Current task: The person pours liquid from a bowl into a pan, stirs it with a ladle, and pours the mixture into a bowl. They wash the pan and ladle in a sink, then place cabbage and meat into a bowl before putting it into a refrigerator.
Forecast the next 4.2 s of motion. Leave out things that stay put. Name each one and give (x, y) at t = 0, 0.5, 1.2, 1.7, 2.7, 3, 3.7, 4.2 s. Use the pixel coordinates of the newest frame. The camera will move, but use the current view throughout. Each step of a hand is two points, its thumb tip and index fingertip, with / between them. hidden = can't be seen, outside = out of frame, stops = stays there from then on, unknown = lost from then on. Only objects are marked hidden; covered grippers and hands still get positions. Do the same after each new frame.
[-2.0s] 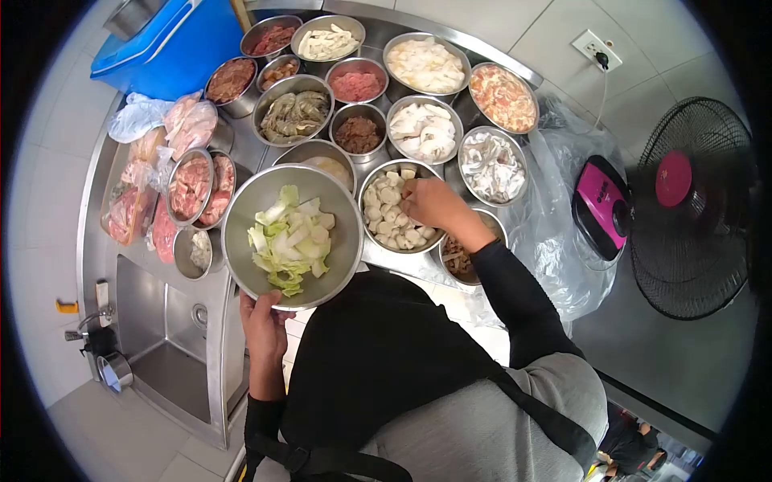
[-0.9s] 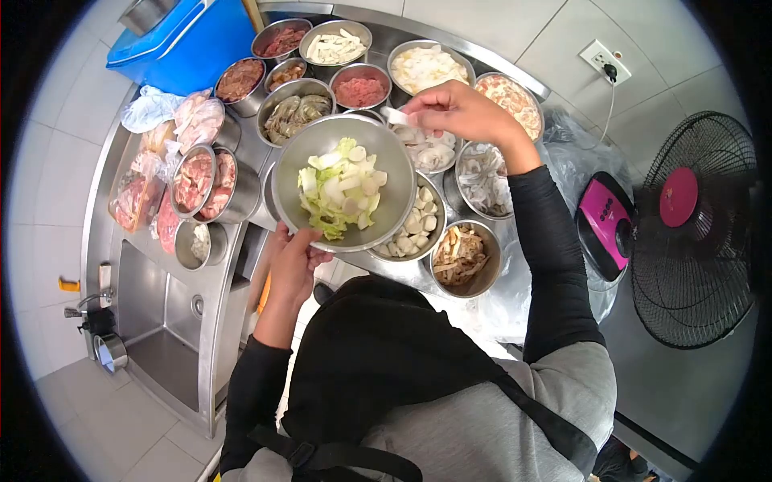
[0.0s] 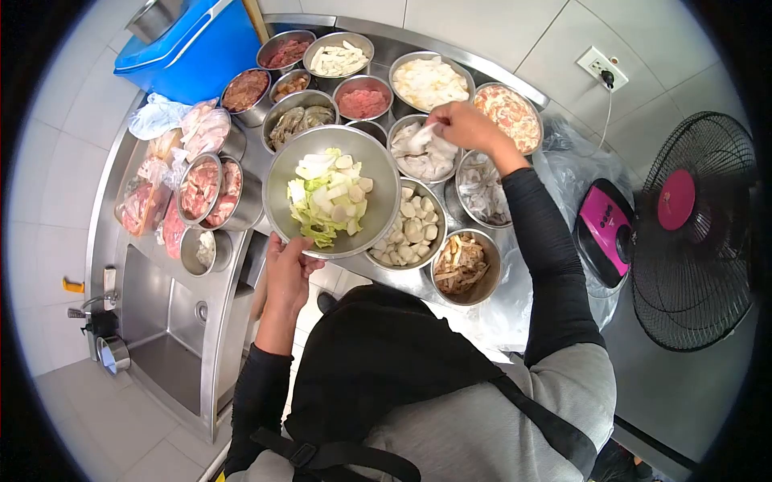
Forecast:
large steel mixing bowl with cabbage: (332, 192) (352, 169) (321, 178) (248, 215) (359, 112) (367, 108) (363, 101) (389, 100)
handful of sliced fish balls: (356, 189) (378, 167) hidden hidden (386, 116) (393, 114) (389, 104) hidden
white raw fish slices: (421, 137) (385, 119) (307, 149) (225, 206) (347, 129) (352, 122) (350, 116) (369, 106)
handful of pale pink raw meat: hidden hidden hidden hidden (510, 107) (511, 106) (530, 96) (400, 85)
left hand: (307, 238)/(299, 226) (327, 216)/(318, 203) (302, 227)/(294, 212) (228, 265)/(226, 244) (320, 143)/(320, 132) (327, 136)/(326, 126) (327, 131)/(327, 120) (352, 131)/(349, 121)
right hand: (436, 131)/(433, 127) (391, 107)/(378, 109) (313, 146)/(308, 145) (223, 211)/(225, 203) (502, 114)/(507, 102) (504, 112)/(509, 103) (531, 89)/(529, 81) (410, 88)/(391, 66)

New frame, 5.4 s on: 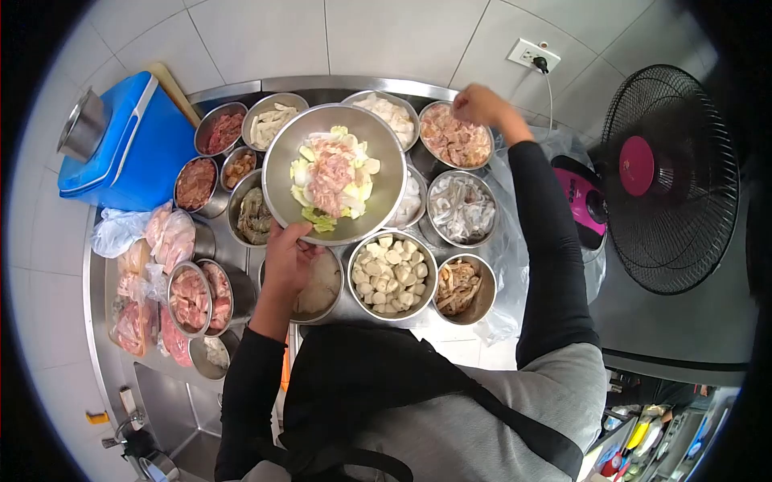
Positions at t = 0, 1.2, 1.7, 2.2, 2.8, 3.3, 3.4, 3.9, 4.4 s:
large steel mixing bowl with cabbage: (334, 174) (265, 257) (245, 284) (200, 304) (267, 341) (422, 418) (454, 426) (578, 433) (613, 442)
handful of pale pink raw meat: (330, 181) (262, 255) (242, 283) (203, 303) (265, 338) (411, 430) (455, 430) (589, 453) (610, 444)
left hand: (305, 224)/(302, 208) (258, 308)/(246, 292) (245, 334)/(234, 315) (211, 359)/(204, 350) (237, 391)/(233, 368) (369, 441)/(370, 408) (404, 445)/(409, 416) (556, 444)/(560, 427) (605, 439)/(609, 427)
right hand: (453, 119)/(453, 115) (271, 236)/(258, 231) (215, 248)/(208, 243) (192, 236)/(184, 230) (380, 403)/(358, 344) (428, 431)/(426, 415) (468, 430)/(472, 417) (593, 461)/(599, 451) (618, 442)/(626, 438)

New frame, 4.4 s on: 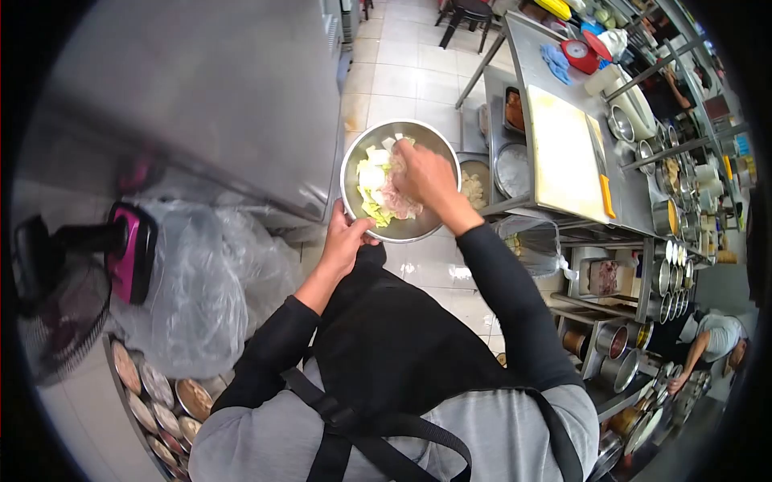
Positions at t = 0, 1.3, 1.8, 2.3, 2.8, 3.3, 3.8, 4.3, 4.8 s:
large steel mixing bowl with cabbage: (401, 181) outside outside outside outside outside outside outside outside
handful of pale pink raw meat: (399, 190) (408, 1) outside outside outside outside outside outside outside
left hand: (369, 219)/(359, 200) (390, 11)/(378, 12) outside outside outside outside outside outside outside
right hand: (403, 170)/(407, 145) outside outside outside outside outside outside outside outside

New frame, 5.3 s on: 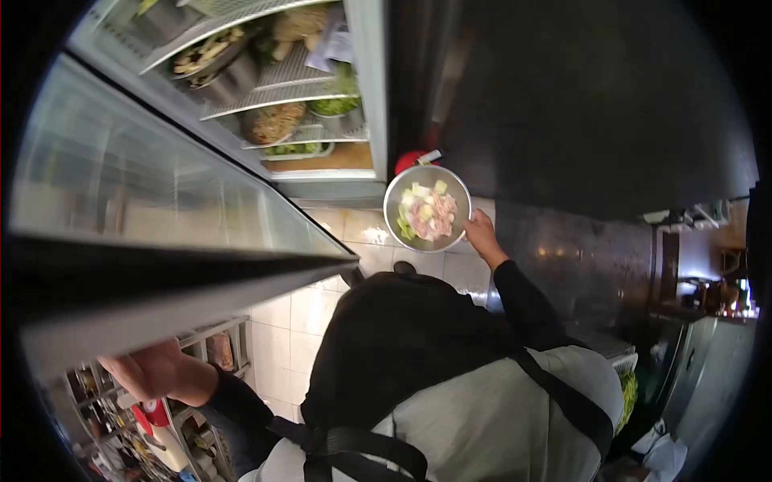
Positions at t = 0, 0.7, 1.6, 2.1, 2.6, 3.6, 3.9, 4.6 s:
large steel mixing bowl with cabbage: (427, 208) (385, 218) (176, 311) (200, 373) (236, 453) outside outside outside
handful of pale pink raw meat: (434, 217) (393, 225) (181, 305) (195, 368) (231, 449) outside outside outside
glass refrigerator door: (139, 193) (236, 66) (127, 151) hidden hidden hidden hidden hidden
left hand: (118, 360)/(102, 325) (283, 183)/(285, 168) (190, 327)/(190, 327) (214, 373)/(217, 374) (251, 447)/(255, 446) outside outside outside
right hand: (461, 221)/(464, 221) (412, 223)/(412, 220) (173, 309)/(168, 311) (196, 375)/(200, 380) (213, 452)/(215, 453) outside outside outside

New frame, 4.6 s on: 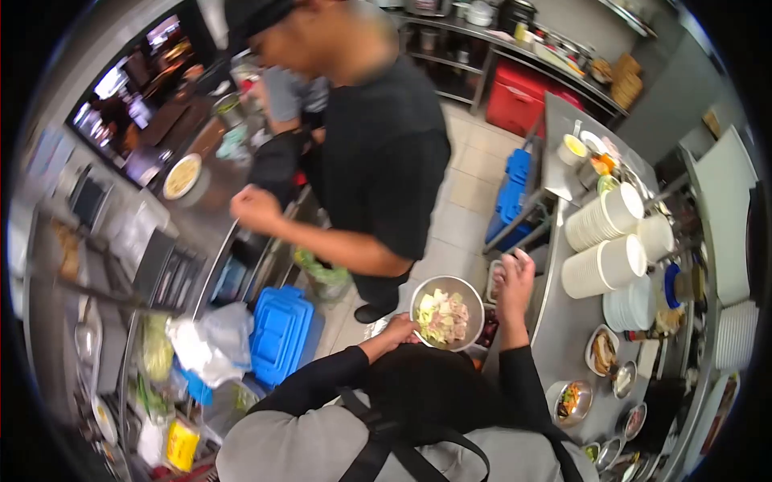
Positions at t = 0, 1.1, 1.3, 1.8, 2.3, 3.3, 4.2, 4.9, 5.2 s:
large steel mixing bowl with cabbage: (446, 313) (431, 139) (441, 116) (492, 66) (535, 56) (541, 57) (567, 70) (618, 109) (646, 129)
handful of pale pink raw meat: (456, 319) (438, 138) (448, 116) (497, 68) (539, 57) (542, 57) (567, 71) (615, 110) (644, 129)
pink cleaning cloth: hidden (496, 35) (496, 35) (496, 35) (496, 35) (461, 17) (502, 4) stops
left hand: (420, 328)/(421, 323) (429, 153)/(425, 153) (435, 125)/(432, 126) (478, 67)/(477, 68) (508, 37)/(509, 38) (459, 28)/(456, 26) (540, 41)/(543, 41) (563, 94)/(563, 95) (604, 117)/(604, 118)
right hand: (508, 259)/(515, 252) (450, 87)/(453, 87) (480, 79)/(485, 81) (517, 68)/(518, 71) (545, 61)/(546, 61) (546, 56)/(547, 57) (566, 73)/(566, 73) (613, 111)/(613, 111) (642, 128)/(642, 129)

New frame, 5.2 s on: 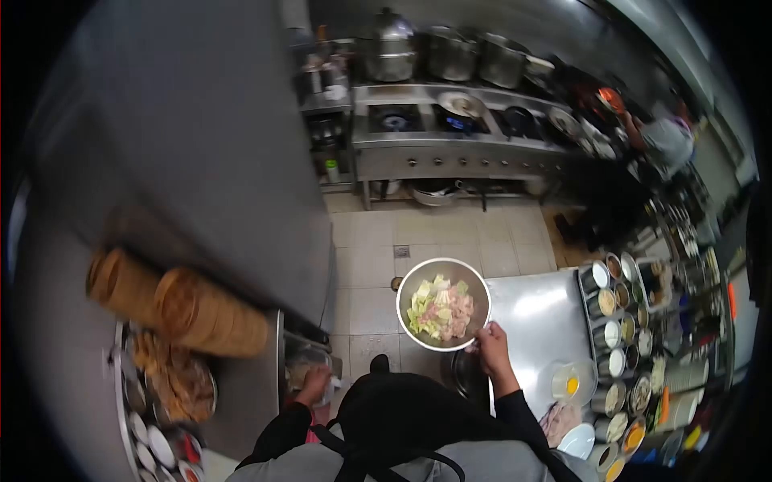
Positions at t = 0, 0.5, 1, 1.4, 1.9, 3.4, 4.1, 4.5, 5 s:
large steel mixing bowl with cabbage: (443, 304) (490, 232) (465, 178) (437, 134) (478, 130) (476, 418) (640, 418) (669, 386) (684, 328)
handful of pale pink raw meat: (456, 316) (495, 244) (473, 183) (443, 139) (477, 135) (463, 410) (636, 423) (666, 393) (682, 334)
left hand: (329, 370)/(330, 369) (399, 255)/(398, 253) (372, 197)/(373, 197) (374, 173)/(375, 173) (416, 143)/(419, 147) (598, 305)/(601, 295) (635, 319)/(629, 311) (684, 343)/(681, 341) (702, 310)/(701, 308)
right hand: (476, 330)/(475, 328) (503, 263)/(503, 263) (476, 189)/(476, 188) (456, 148)/(457, 148) (468, 143)/(469, 147) (446, 397)/(444, 404) (631, 442)/(631, 444) (665, 407)/(665, 408) (683, 343)/(682, 345)

